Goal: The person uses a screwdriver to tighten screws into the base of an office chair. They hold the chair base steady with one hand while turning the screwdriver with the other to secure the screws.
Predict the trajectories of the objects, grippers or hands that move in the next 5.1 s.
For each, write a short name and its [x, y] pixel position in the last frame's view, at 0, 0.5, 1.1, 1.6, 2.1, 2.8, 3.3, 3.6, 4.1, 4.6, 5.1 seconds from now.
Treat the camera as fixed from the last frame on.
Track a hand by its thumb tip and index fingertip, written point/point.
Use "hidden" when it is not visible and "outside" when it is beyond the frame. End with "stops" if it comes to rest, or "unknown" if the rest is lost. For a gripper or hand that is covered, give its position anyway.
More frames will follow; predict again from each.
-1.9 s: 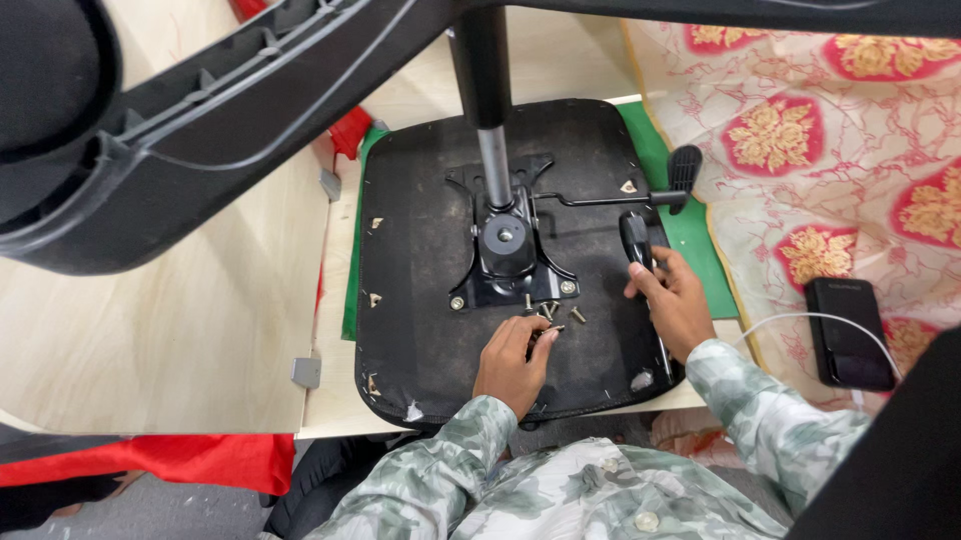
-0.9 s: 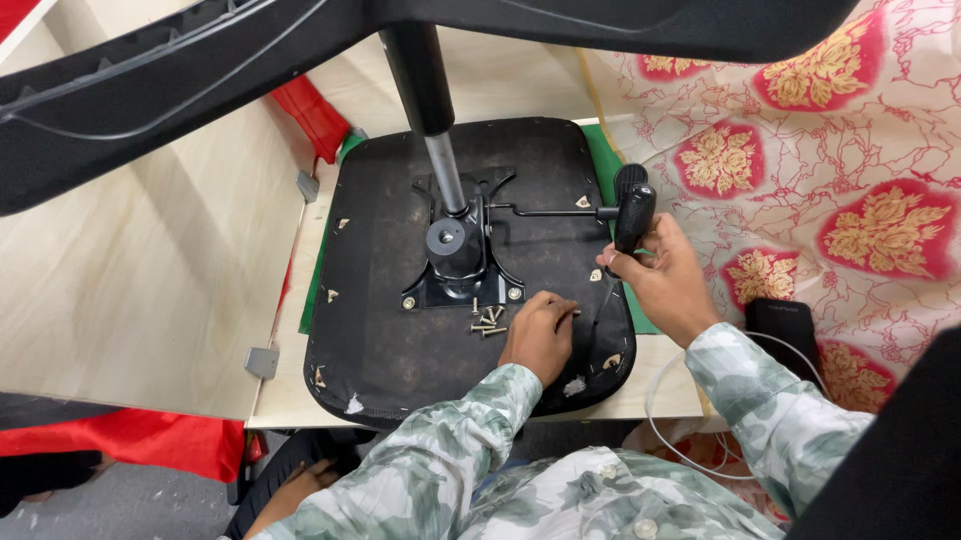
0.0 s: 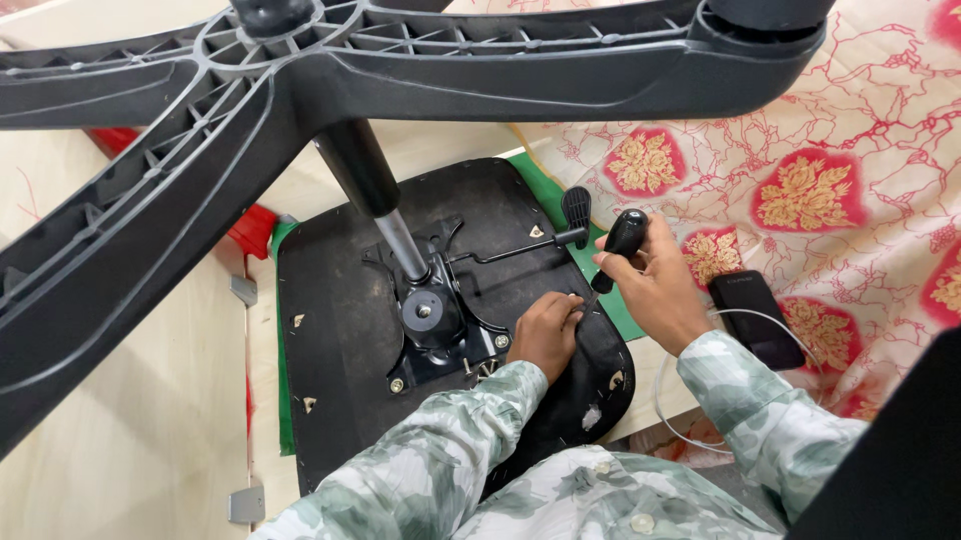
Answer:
black-handled screwdriver: [613, 261] [610, 238] [600, 230] [597, 226] [595, 229] [601, 243] [581, 240] [563, 250] [566, 247] [574, 251] [562, 253]
left hand: [579, 312]/[579, 301] [569, 293]/[564, 268] [575, 297]/[571, 285] [576, 297]/[575, 282] [571, 295]/[572, 282] [574, 303]/[573, 291] [575, 303]/[574, 286] [568, 301]/[572, 285] stops
right hand: [599, 257]/[617, 233] [599, 231]/[624, 186] [590, 228]/[613, 180] [584, 223]/[609, 175] [583, 228]/[611, 185] [614, 197]/[610, 198] [591, 197]/[568, 211] [561, 214]/[557, 224] [582, 195]/[558, 215] [587, 205]/[562, 220] [563, 206]/[561, 221]

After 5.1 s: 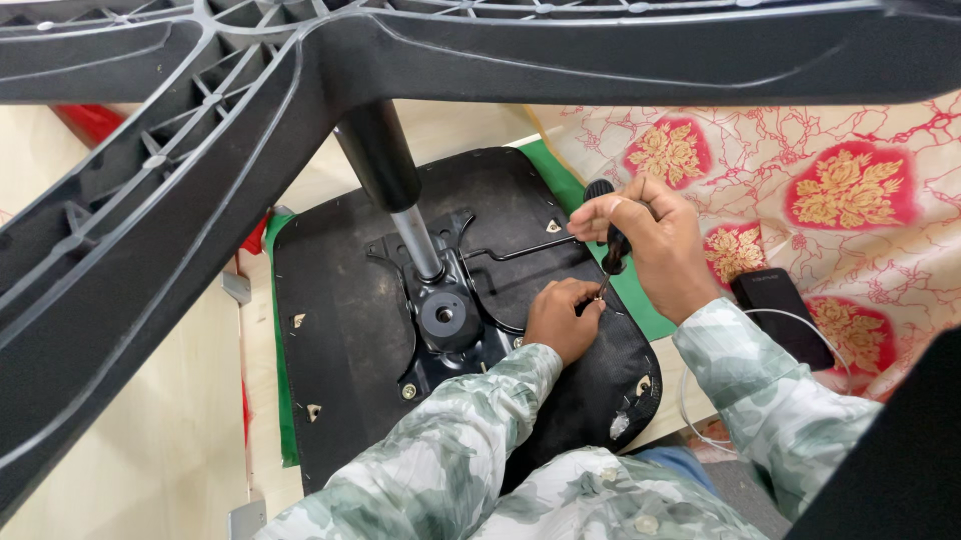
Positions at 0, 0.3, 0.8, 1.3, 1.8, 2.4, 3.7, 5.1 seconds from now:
right hand: [620, 199]/[615, 216] [642, 186]/[609, 210] [621, 207]/[614, 217] [655, 195]/[610, 200] [618, 201]/[609, 214] [625, 193]/[610, 206] [614, 201]/[603, 226] [609, 182]/[595, 221]

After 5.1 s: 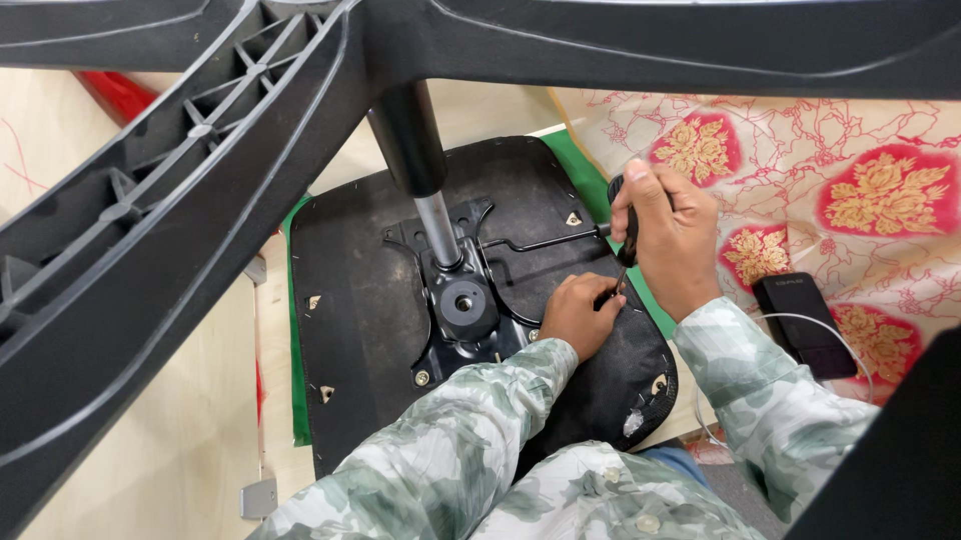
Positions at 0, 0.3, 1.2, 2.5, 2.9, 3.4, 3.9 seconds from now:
black-handled screwdriver: [629, 245] [639, 241] [645, 245] [642, 240] [638, 233] [649, 245] [647, 241]
right hand: [639, 169]/[622, 209] [661, 185]/[629, 197] [644, 173]/[635, 218] [660, 159]/[643, 205] [666, 173]/[637, 194] [651, 195]/[650, 199] [668, 166]/[648, 213]

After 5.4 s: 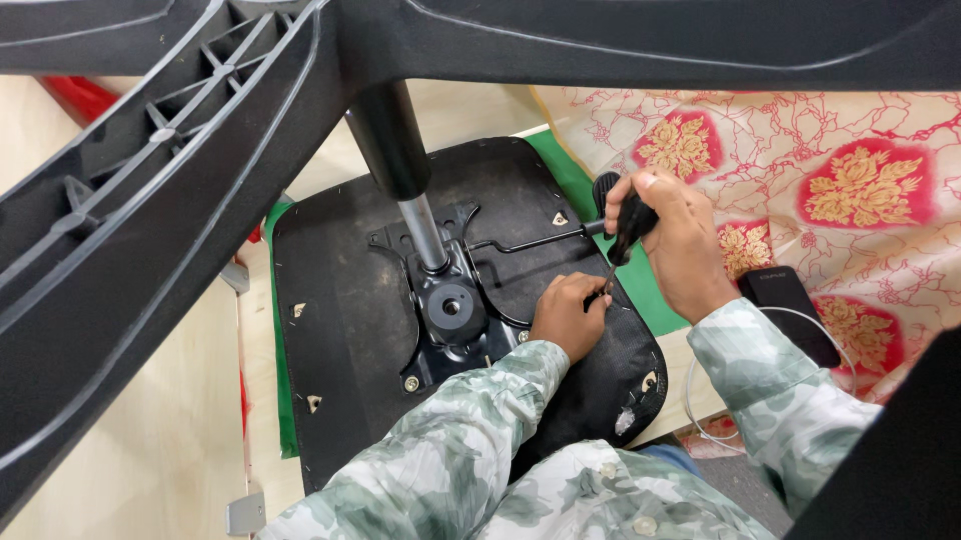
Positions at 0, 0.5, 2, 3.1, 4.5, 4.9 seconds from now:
right hand: [646, 177]/[618, 196] [632, 207]/[642, 213] [634, 195]/[637, 202] [648, 187]/[643, 202] [624, 201]/[611, 204] [654, 199]/[634, 202]

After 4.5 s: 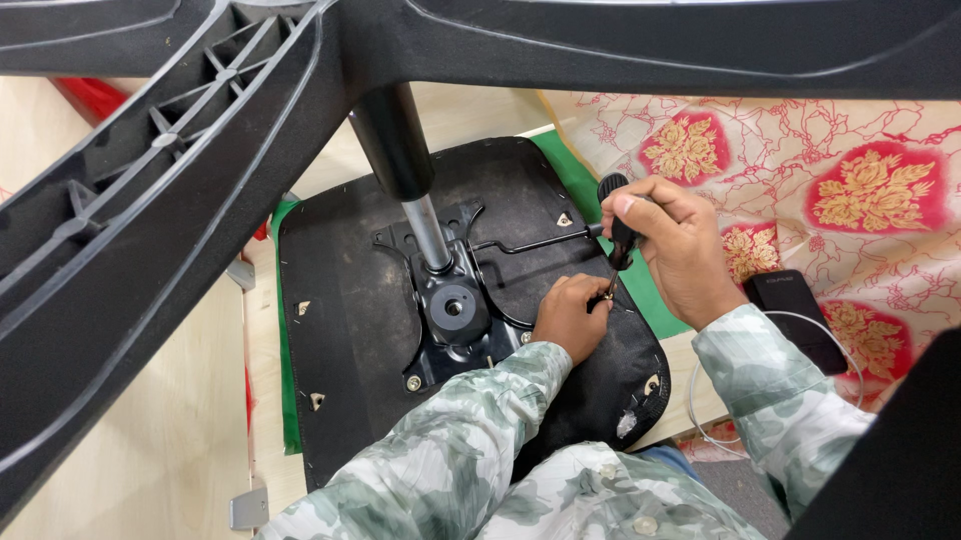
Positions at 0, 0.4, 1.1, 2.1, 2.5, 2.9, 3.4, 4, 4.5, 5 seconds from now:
black-handled screwdriver: [622, 246] [645, 250] [654, 244] [644, 250] [648, 241] [640, 238] [645, 246] [636, 250] [636, 238] [633, 250]
right hand: [628, 204]/[614, 206] [657, 202]/[637, 205] [669, 172]/[660, 208] [651, 198]/[650, 208] [672, 155]/[656, 201] [676, 177]/[640, 190] [646, 204]/[666, 215] [632, 184]/[627, 227] [662, 178]/[625, 197] [632, 204]/[637, 219]

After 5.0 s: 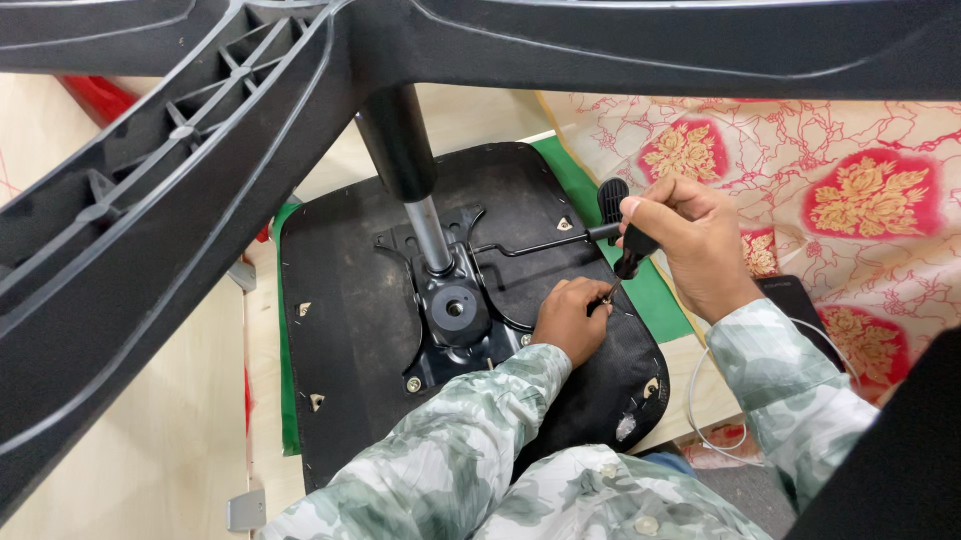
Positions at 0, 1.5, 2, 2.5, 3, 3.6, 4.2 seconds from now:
right hand: [632, 206]/[638, 222] [648, 189]/[626, 200] [650, 215]/[653, 217] [631, 184]/[628, 236] [662, 178]/[627, 195] [642, 203]/[650, 209] [638, 170]/[613, 205]

